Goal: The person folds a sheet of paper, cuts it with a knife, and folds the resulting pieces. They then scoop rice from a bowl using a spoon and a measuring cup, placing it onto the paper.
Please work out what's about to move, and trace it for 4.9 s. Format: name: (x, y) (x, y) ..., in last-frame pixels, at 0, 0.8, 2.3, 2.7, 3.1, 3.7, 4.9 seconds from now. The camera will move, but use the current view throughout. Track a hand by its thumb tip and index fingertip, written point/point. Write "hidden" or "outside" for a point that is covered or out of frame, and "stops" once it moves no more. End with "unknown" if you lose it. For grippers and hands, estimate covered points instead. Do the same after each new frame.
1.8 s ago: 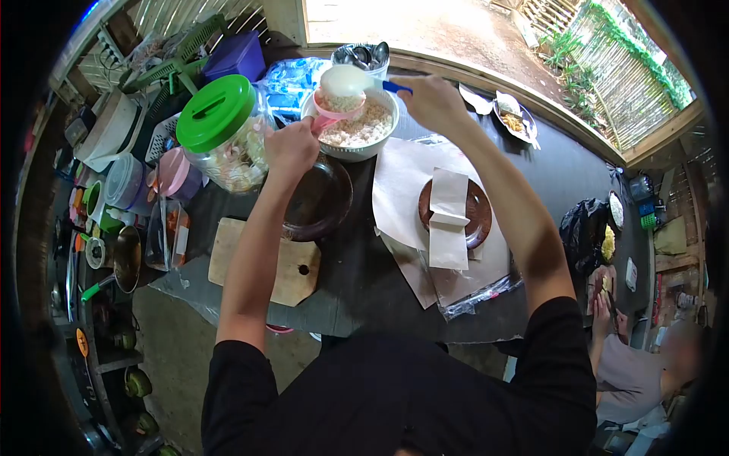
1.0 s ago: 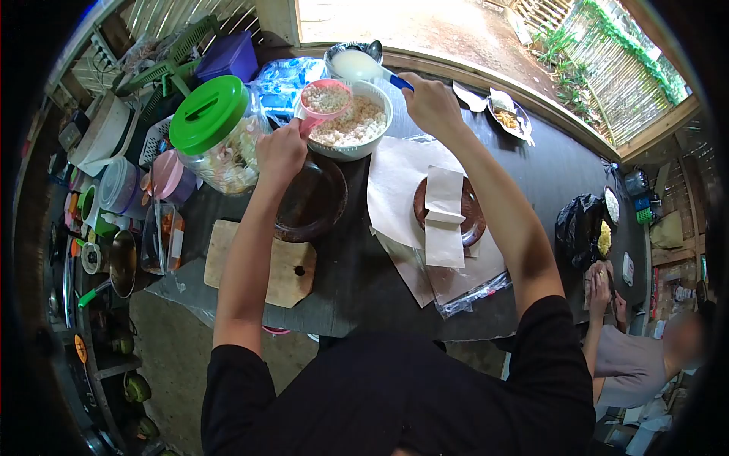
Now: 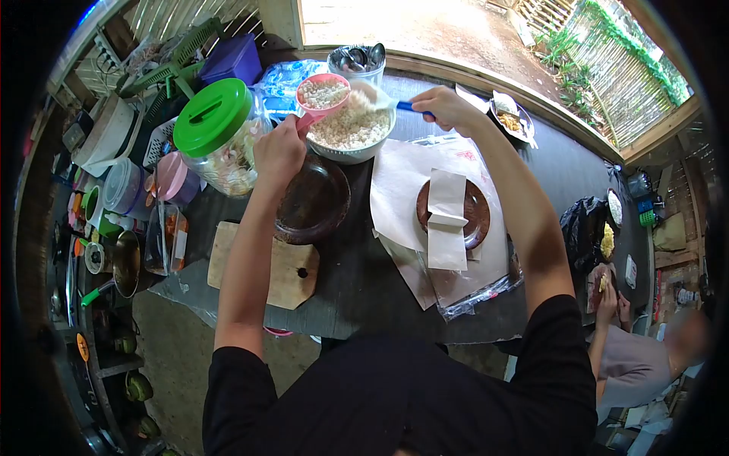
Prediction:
white rice spoon with blue handle: (385, 101) (364, 78) (381, 80) (366, 75) (356, 89) (361, 89) (370, 109)
pink measuring cup: (321, 98) (334, 106) (318, 102) (330, 108) (333, 110) (332, 110) (322, 103)
right hand: (415, 105)/(407, 104) (400, 92)/(395, 80) (413, 97)/(407, 94) (398, 90)/(394, 76) (389, 98)/(382, 89) (394, 102)/(388, 90) (392, 117)/(392, 117)

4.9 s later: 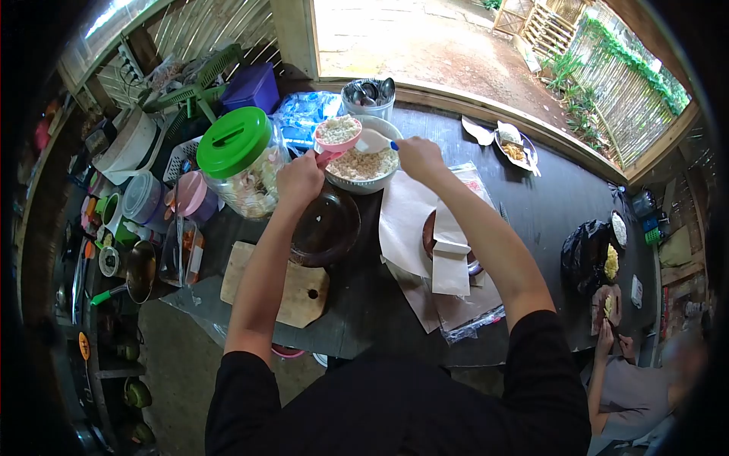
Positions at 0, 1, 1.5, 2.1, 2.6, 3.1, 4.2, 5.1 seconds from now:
white rice spoon with blue handle: (380, 142) (391, 113) (372, 132) (378, 134) (385, 142) (369, 171) (377, 126) (377, 127)
pink measuring cup: (336, 136) (335, 139) (345, 145) (350, 146) (342, 142) (340, 134) (345, 143) (345, 143)
right hand: (401, 150)/(400, 150) (421, 127)/(420, 121) (404, 144)/(399, 138) (405, 139)/(405, 135) (409, 149)/(407, 148) (390, 166)/(383, 162) (408, 139)/(404, 132) (404, 134)/(407, 133)

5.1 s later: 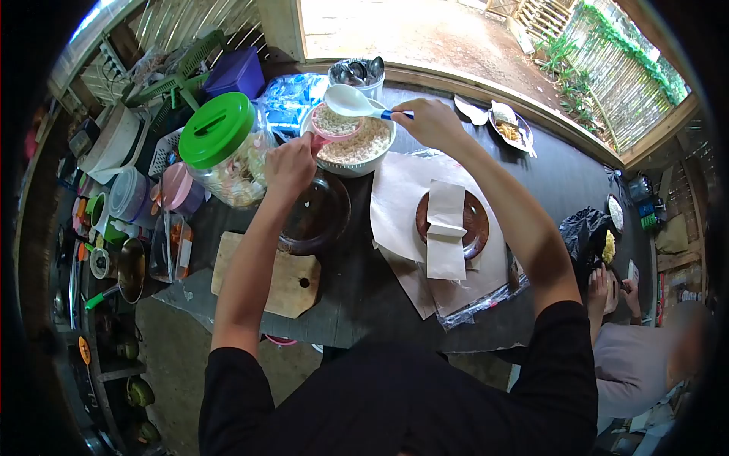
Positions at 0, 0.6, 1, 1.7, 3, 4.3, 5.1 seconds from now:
white rice spoon with blue handle: (366, 107) (365, 121) (371, 112) (352, 119) (362, 115) (368, 142) (359, 144)
pink measuring cup: (333, 124) (328, 121) (335, 125) (337, 127) (332, 123) (327, 128) (443, 225)
left hand: (312, 138)/(306, 141) (312, 136)/(304, 139) (317, 141)/(309, 144) (317, 141)/(310, 145) (315, 140)/(309, 142) (304, 151)/(299, 142) (417, 255)/(397, 206)
right hand: (395, 114)/(397, 113) (399, 130)/(399, 126) (399, 121)/(400, 118) (380, 127)/(380, 123) (395, 125)/(395, 123) (391, 147)/(391, 138) (420, 240)/(412, 233)

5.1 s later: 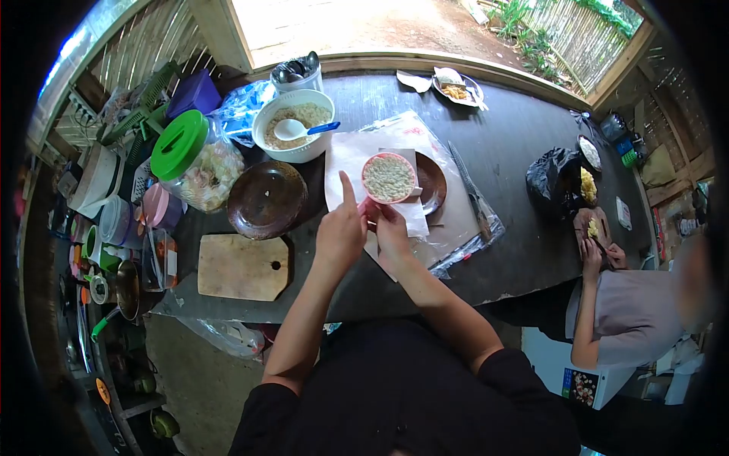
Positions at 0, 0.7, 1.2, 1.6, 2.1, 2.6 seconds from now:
pink measuring cup: (386, 182) (448, 190) (438, 174) (428, 156) (394, 164) (425, 150)
left hand: (365, 213)/(335, 171) (394, 200)/(388, 180) (384, 188)/(385, 184) (384, 182)/(383, 179) (378, 184)/(378, 181) (391, 176)/(386, 174)
right hand: (370, 202)/(362, 197) (455, 204)/(447, 208) (451, 189)/(443, 191) (440, 172)/(434, 163) (403, 180)/(408, 156) (438, 167)/(432, 160)

